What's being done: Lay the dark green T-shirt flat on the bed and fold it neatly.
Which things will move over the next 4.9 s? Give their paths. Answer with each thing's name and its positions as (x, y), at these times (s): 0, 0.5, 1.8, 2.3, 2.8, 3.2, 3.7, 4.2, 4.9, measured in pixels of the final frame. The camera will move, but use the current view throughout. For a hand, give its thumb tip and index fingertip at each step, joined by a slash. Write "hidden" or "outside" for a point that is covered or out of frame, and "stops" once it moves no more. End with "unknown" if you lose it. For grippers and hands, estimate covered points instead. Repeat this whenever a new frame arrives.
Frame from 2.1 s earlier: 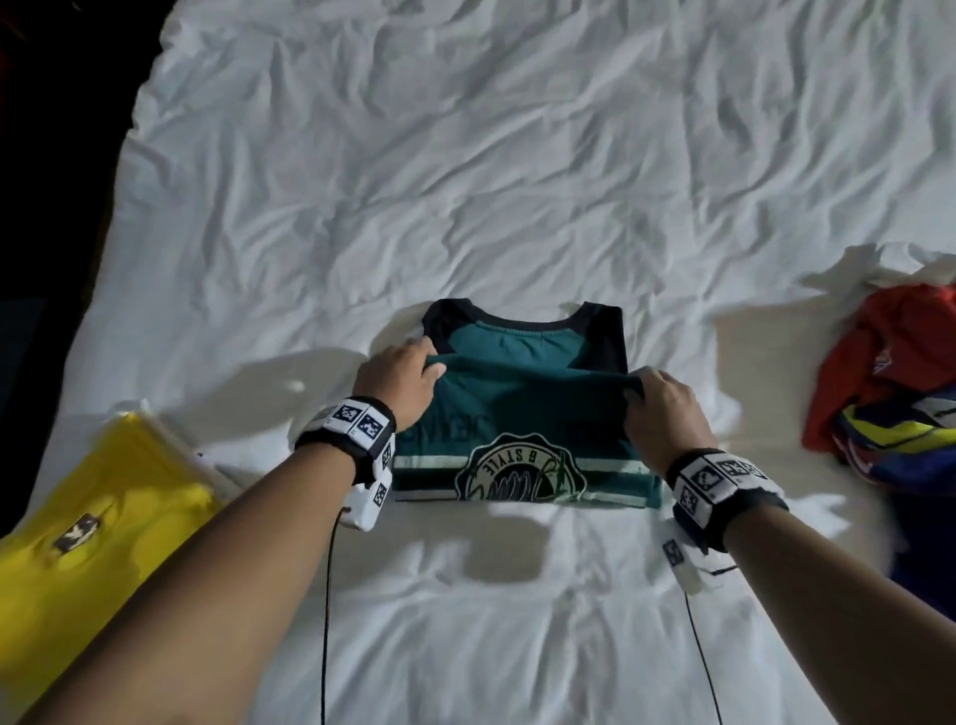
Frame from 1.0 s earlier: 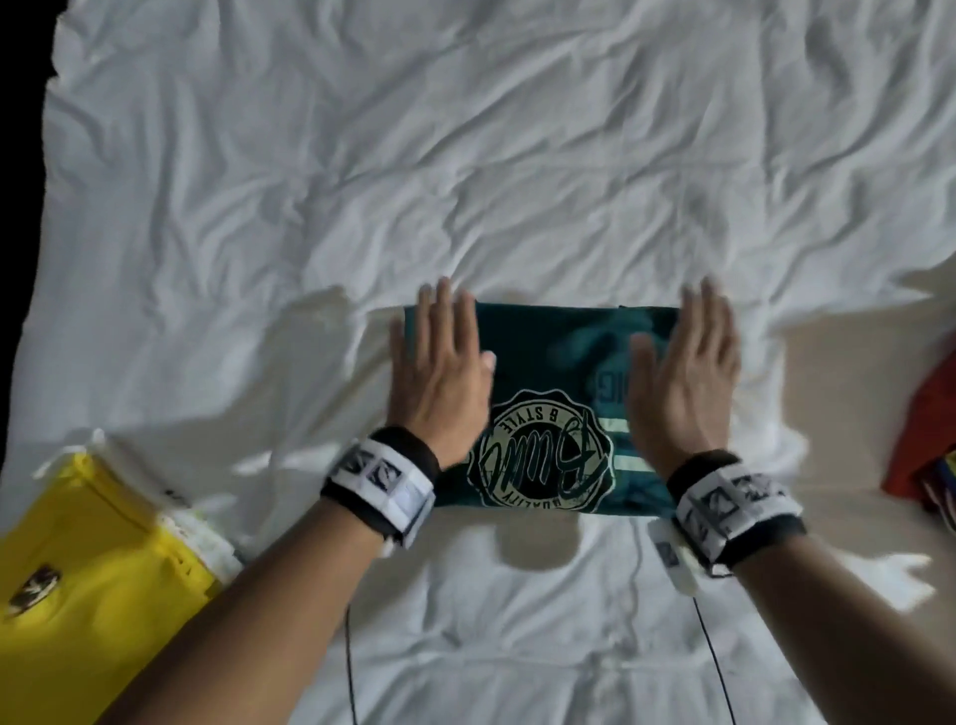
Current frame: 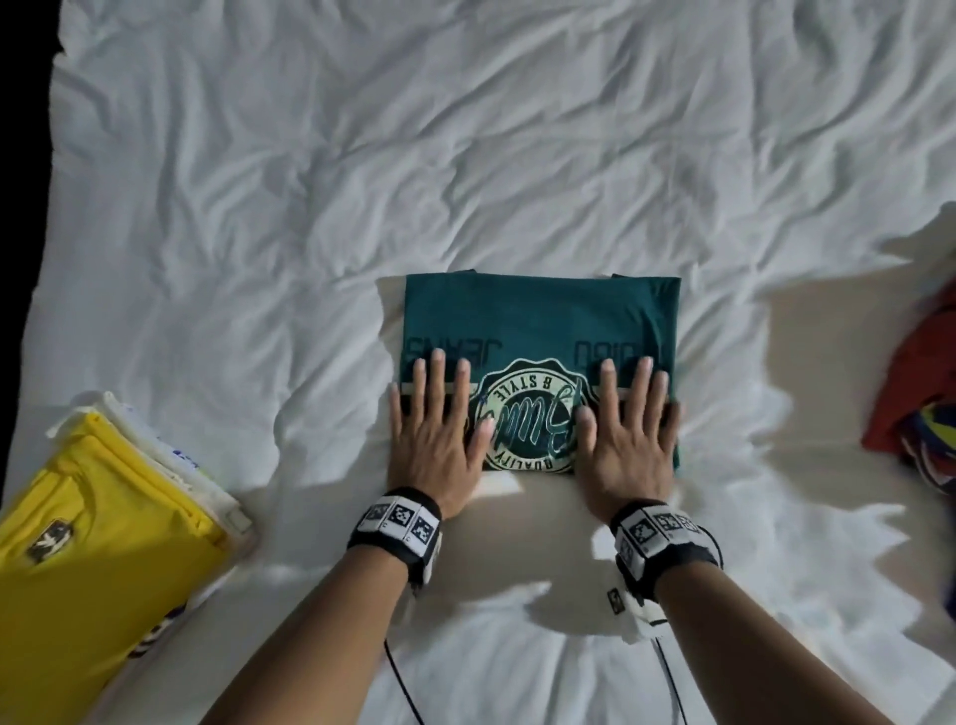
dark green T-shirt: (539, 374) (535, 370) (722, 253) (512, 337) (518, 361) stops
left hand: (482, 419)/(456, 364) (633, 361)/(599, 380) (622, 222)/(635, 200) (406, 319)/(405, 335) (403, 381)/(380, 376) (406, 441)/(399, 446) (385, 428)/(386, 425) (385, 384)/(388, 407) (484, 386)/(453, 329)
right hand: (589, 410)/(616, 365) (622, 428)/(639, 421) (634, 366)/(655, 304) (601, 347)/(652, 340) (619, 384)/(648, 381) (623, 430)/(642, 427) (644, 422)/(647, 425) (636, 383)/(643, 390) (519, 399)/(534, 342)

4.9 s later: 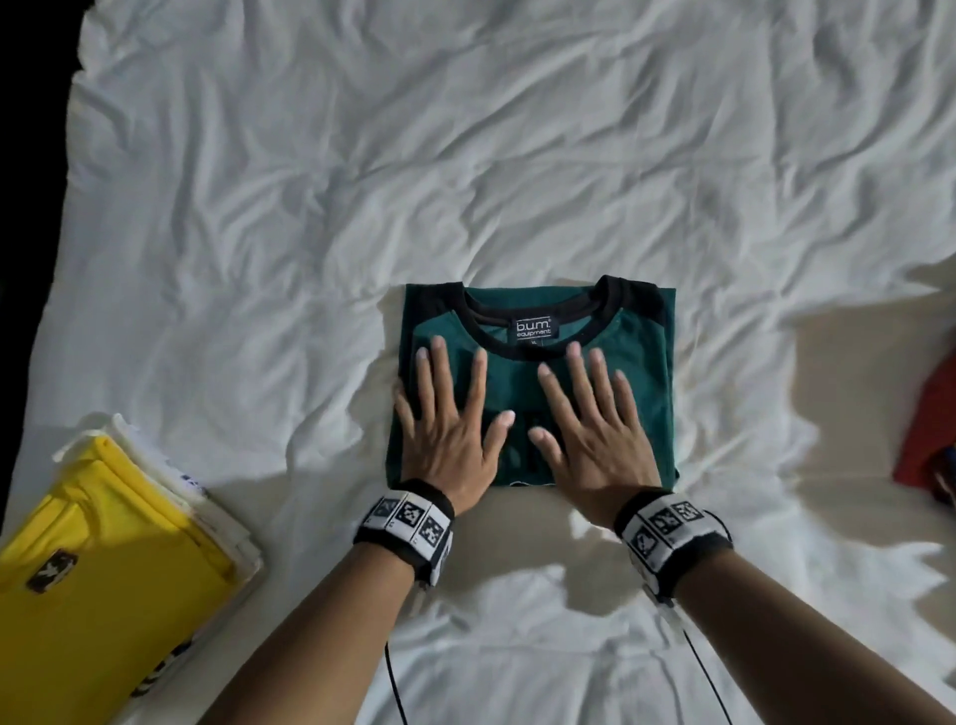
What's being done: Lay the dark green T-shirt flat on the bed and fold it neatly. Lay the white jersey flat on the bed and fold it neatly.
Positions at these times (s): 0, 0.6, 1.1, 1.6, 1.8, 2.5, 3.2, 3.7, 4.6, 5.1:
dark green T-shirt: (535, 386) (537, 389) (530, 375) (408, 390) (312, 411) (293, 458) (284, 458) (217, 499) hidden hidden
red and blue patterned jersey: (929, 433) (929, 433) (929, 433) (929, 433) (929, 433) (929, 433) (929, 433) (929, 433) outside outside
left hand: (503, 412)/(472, 353) (444, 394)/(415, 347) (451, 405)/(465, 359) (198, 554)/(166, 490) outside outside (83, 668)/(51, 618) outside/(81, 666) outside outside
right hand: (540, 426)/(555, 368) (607, 402)/(639, 352) (612, 407)/(617, 344) (409, 475)/(382, 393) (208, 523)/(156, 441) (139, 528)/(88, 483) (123, 648)/(120, 579) (150, 699)/(184, 615) outside outside

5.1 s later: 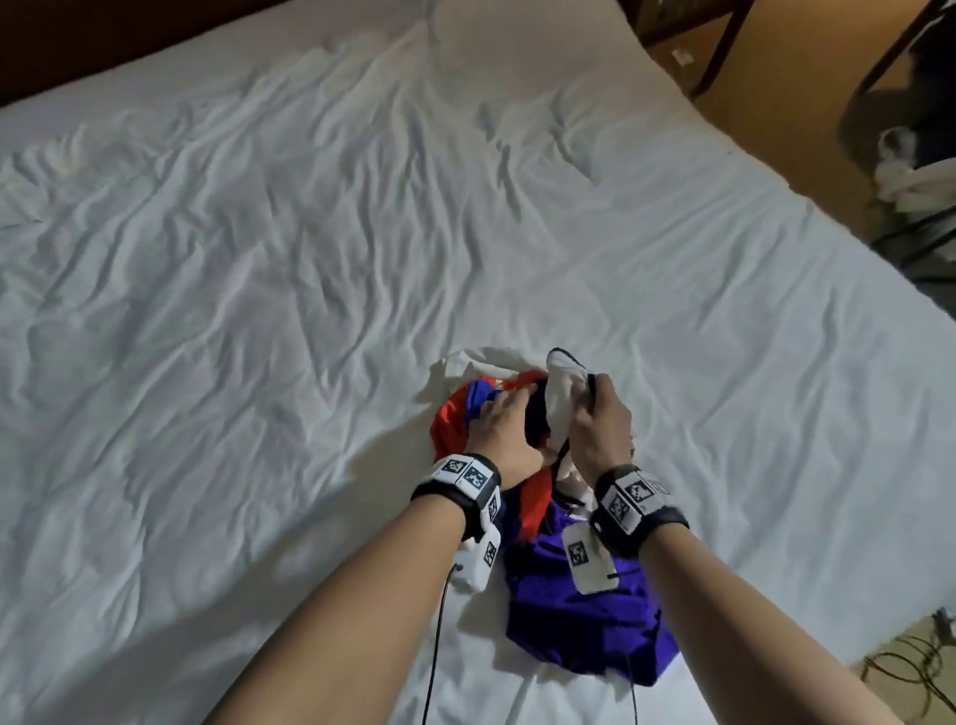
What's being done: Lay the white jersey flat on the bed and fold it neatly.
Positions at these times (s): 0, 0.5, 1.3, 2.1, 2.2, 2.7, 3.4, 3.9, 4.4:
white jersey with navy trim: (568, 419) (594, 298) outside outside outside outside (295, 609) (329, 594) (330, 594)
red and blue patterned jersey: (485, 433) (500, 503) (444, 588) (444, 588) (444, 588) (444, 588) (490, 471) (552, 453) (546, 452)
left hand: (553, 448)/(535, 389) (592, 295)/(568, 321) outside unknown
right hand: (580, 390)/(580, 402) (662, 63)/(651, 112) unknown

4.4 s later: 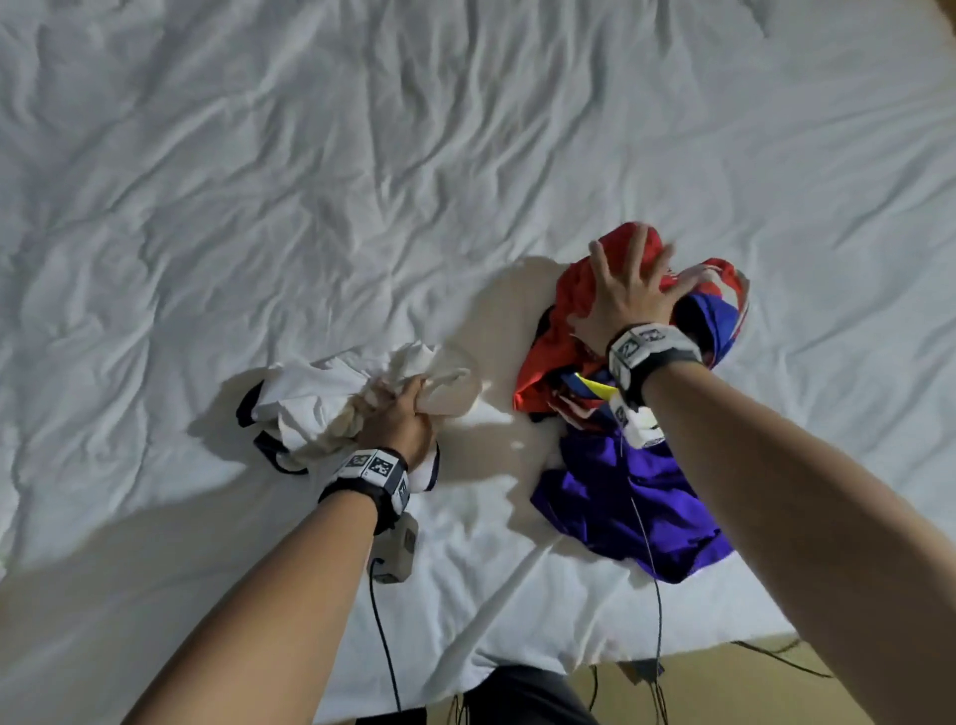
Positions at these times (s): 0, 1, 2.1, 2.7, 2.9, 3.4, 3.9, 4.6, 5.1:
white jersey with navy trim: (356, 411) (231, 459) hidden hidden hidden outside outside outside outside
red and blue patterned jersey: (627, 329) (576, 409) stops
left hand: (425, 416)/(423, 378) (120, 355)/(217, 374) unknown
right hand: (575, 317)/(599, 259) (204, 480)/(215, 404) unknown

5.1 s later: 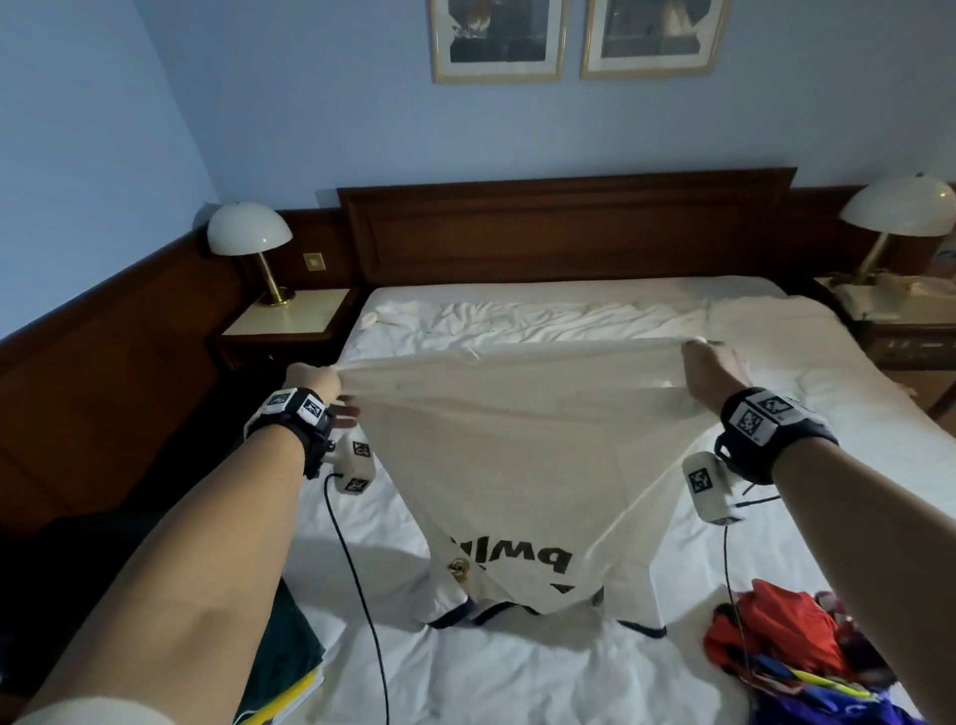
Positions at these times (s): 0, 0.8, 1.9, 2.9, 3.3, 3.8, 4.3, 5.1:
white jersey with navy trim: (523, 478) (491, 422) (534, 485) outside (435, 668) (419, 607) (471, 592) (528, 379)
left hand: (327, 384)/(342, 393) (493, 314)/(510, 319) (389, 344)/(400, 358) (422, 459)/(440, 468) (307, 393)/(320, 411) (193, 433)/(203, 430) (262, 451)/(270, 455) (349, 276)/(359, 258)
right hand: (696, 360)/(683, 370) (503, 332)/(508, 333) (658, 450)/(645, 444) (426, 514)/(448, 522) (459, 529)/(494, 556) (677, 516)/(656, 494) (690, 458)/(688, 471) (708, 240)/(689, 263)

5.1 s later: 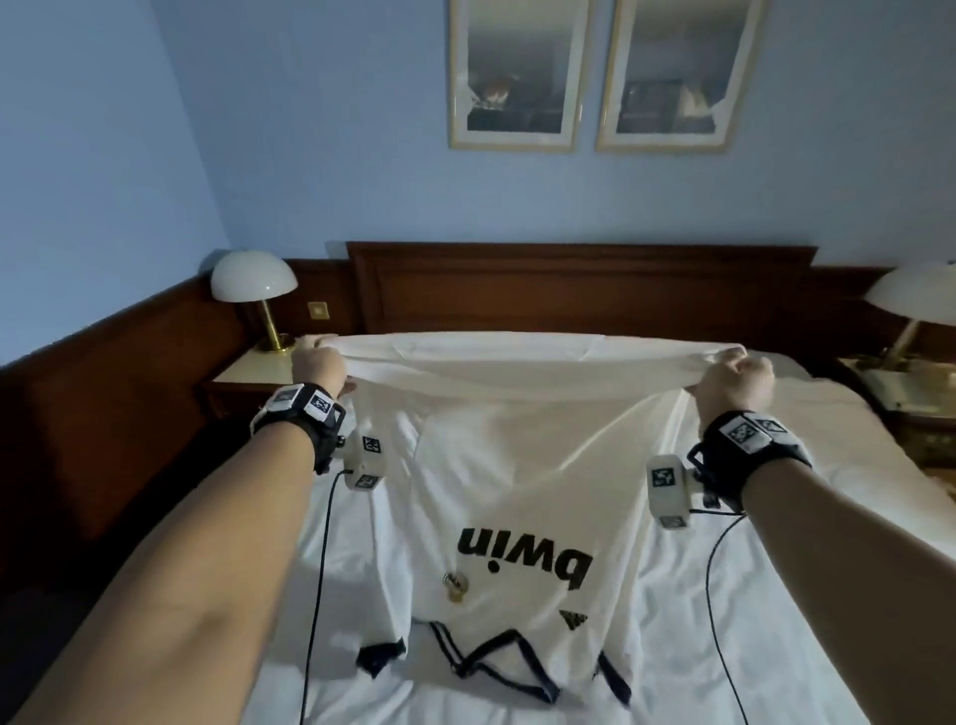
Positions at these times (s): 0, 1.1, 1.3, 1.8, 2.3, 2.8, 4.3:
white jersey with navy trim: (515, 501) outside outside outside outside outside outside
left hand: (316, 360)/(332, 338) outside outside outside outside outside outside
right hand: (739, 350)/(715, 371) outside outside outside outside outside outside

